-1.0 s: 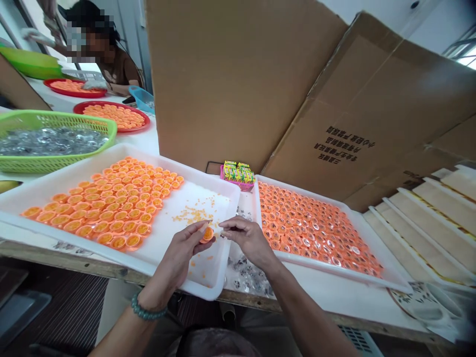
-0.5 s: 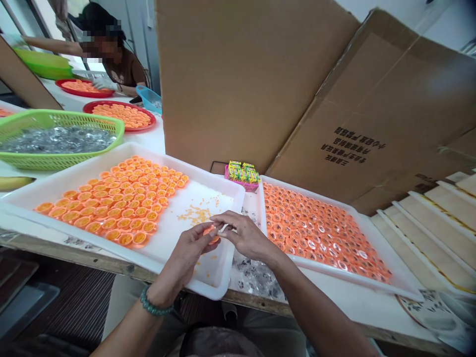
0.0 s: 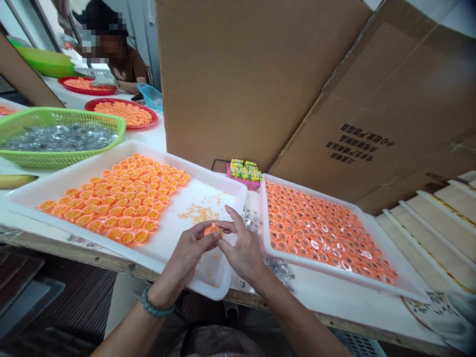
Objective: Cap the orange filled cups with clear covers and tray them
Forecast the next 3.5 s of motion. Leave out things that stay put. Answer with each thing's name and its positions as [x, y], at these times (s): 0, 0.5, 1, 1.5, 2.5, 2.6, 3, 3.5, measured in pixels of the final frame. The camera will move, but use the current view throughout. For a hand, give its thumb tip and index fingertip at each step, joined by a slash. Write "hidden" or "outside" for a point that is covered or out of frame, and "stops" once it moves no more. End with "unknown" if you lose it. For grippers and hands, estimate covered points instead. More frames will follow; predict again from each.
left hand: [222, 231]/[224, 222] [219, 229]/[223, 221] [218, 233]/[216, 225] [219, 232]/[216, 222] [219, 228]/[214, 223] [220, 230]/[214, 222] [220, 231]/[215, 221] [208, 223]/[214, 217]
right hand: [221, 240]/[224, 207] [217, 238]/[228, 210] [217, 242]/[229, 217] [218, 240]/[229, 216] [219, 238]/[222, 219] [219, 238]/[223, 218] [220, 241]/[228, 221] [217, 234]/[222, 219]

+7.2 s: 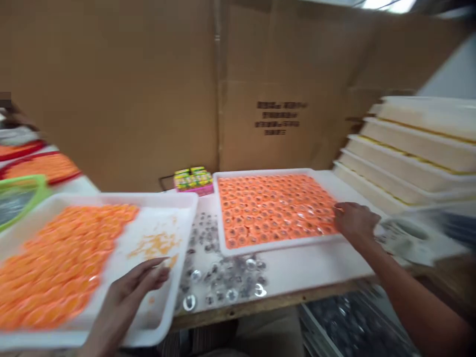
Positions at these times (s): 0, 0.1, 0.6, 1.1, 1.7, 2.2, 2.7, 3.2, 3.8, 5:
orange filled cup: hidden hidden hidden [84, 275] [112, 262] [117, 270] [120, 270] [129, 272] [133, 273] [133, 272]
right hand: [332, 208]/[330, 209] [292, 200]/[290, 199] [89, 271]/[79, 276] [91, 273]/[94, 276] [128, 257]/[116, 265] [127, 267]/[111, 268] [142, 252]/[134, 252] [140, 263]/[132, 264] [203, 285]/[200, 282] [141, 279]/[141, 263]

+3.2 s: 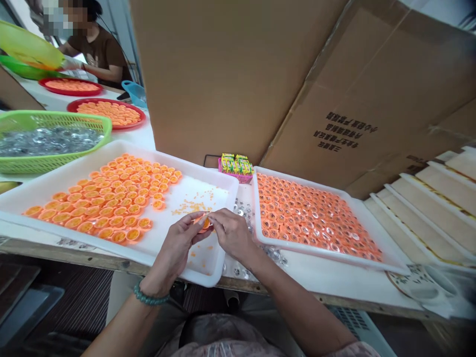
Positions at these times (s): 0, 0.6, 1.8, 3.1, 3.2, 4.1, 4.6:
clear plastic cover: hidden hidden [219, 222] [221, 225] [221, 225] [214, 221] [210, 227]
left hand: [206, 218]/[207, 214] [210, 221]/[207, 217] [209, 219]/[213, 216] [214, 226]/[210, 216] [214, 225]/[210, 216] stops
right hand: [212, 219]/[203, 218] [242, 256]/[239, 253] [213, 232]/[214, 219] [220, 225]/[223, 222] [220, 224]/[221, 221] [215, 230]/[210, 216] [212, 233]/[208, 220]

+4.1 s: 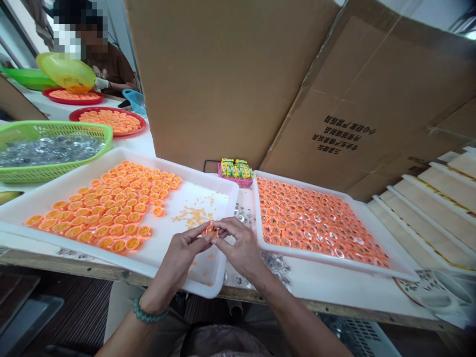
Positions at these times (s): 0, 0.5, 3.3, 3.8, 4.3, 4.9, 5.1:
right hand: [215, 239]/[210, 225] [212, 242]/[208, 229] [410, 262]/[403, 261] [416, 267]/[411, 268] [360, 232]/[353, 232] [166, 214]/[162, 210] [156, 218]/[154, 213]

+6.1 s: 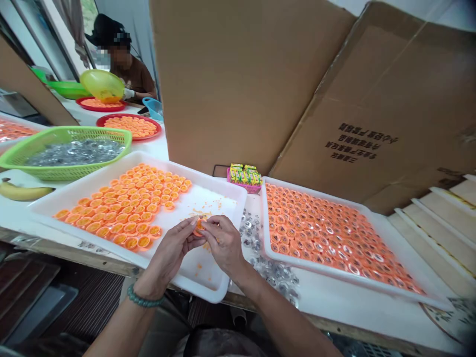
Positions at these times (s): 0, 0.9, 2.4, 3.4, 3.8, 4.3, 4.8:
clear plastic cover: hidden hidden [247, 242] [210, 232] [204, 230] [203, 234] [199, 233]
left hand: [198, 224]/[202, 221] [200, 225]/[197, 224] [205, 227]/[203, 224] [209, 231]/[211, 223] [209, 231]/[212, 222] [208, 235]/[210, 224] [206, 235]/[206, 226]
right hand: [203, 230]/[196, 223] [242, 265]/[239, 272] [250, 244]/[245, 239] [213, 236]/[206, 215] [210, 239]/[212, 217] [209, 242]/[210, 218] [207, 246]/[207, 221]

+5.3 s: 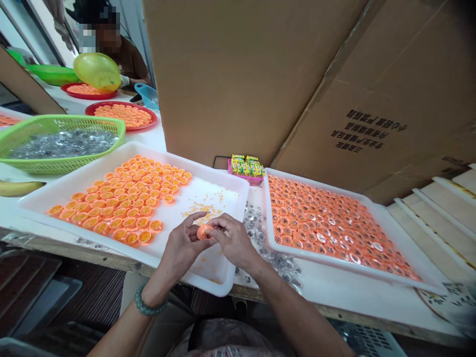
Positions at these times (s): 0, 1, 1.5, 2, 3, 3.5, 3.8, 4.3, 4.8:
orange filled cup: [169, 199] [169, 199] [169, 199] [170, 199] [203, 229] [202, 230] [203, 226] [205, 226] [206, 230]

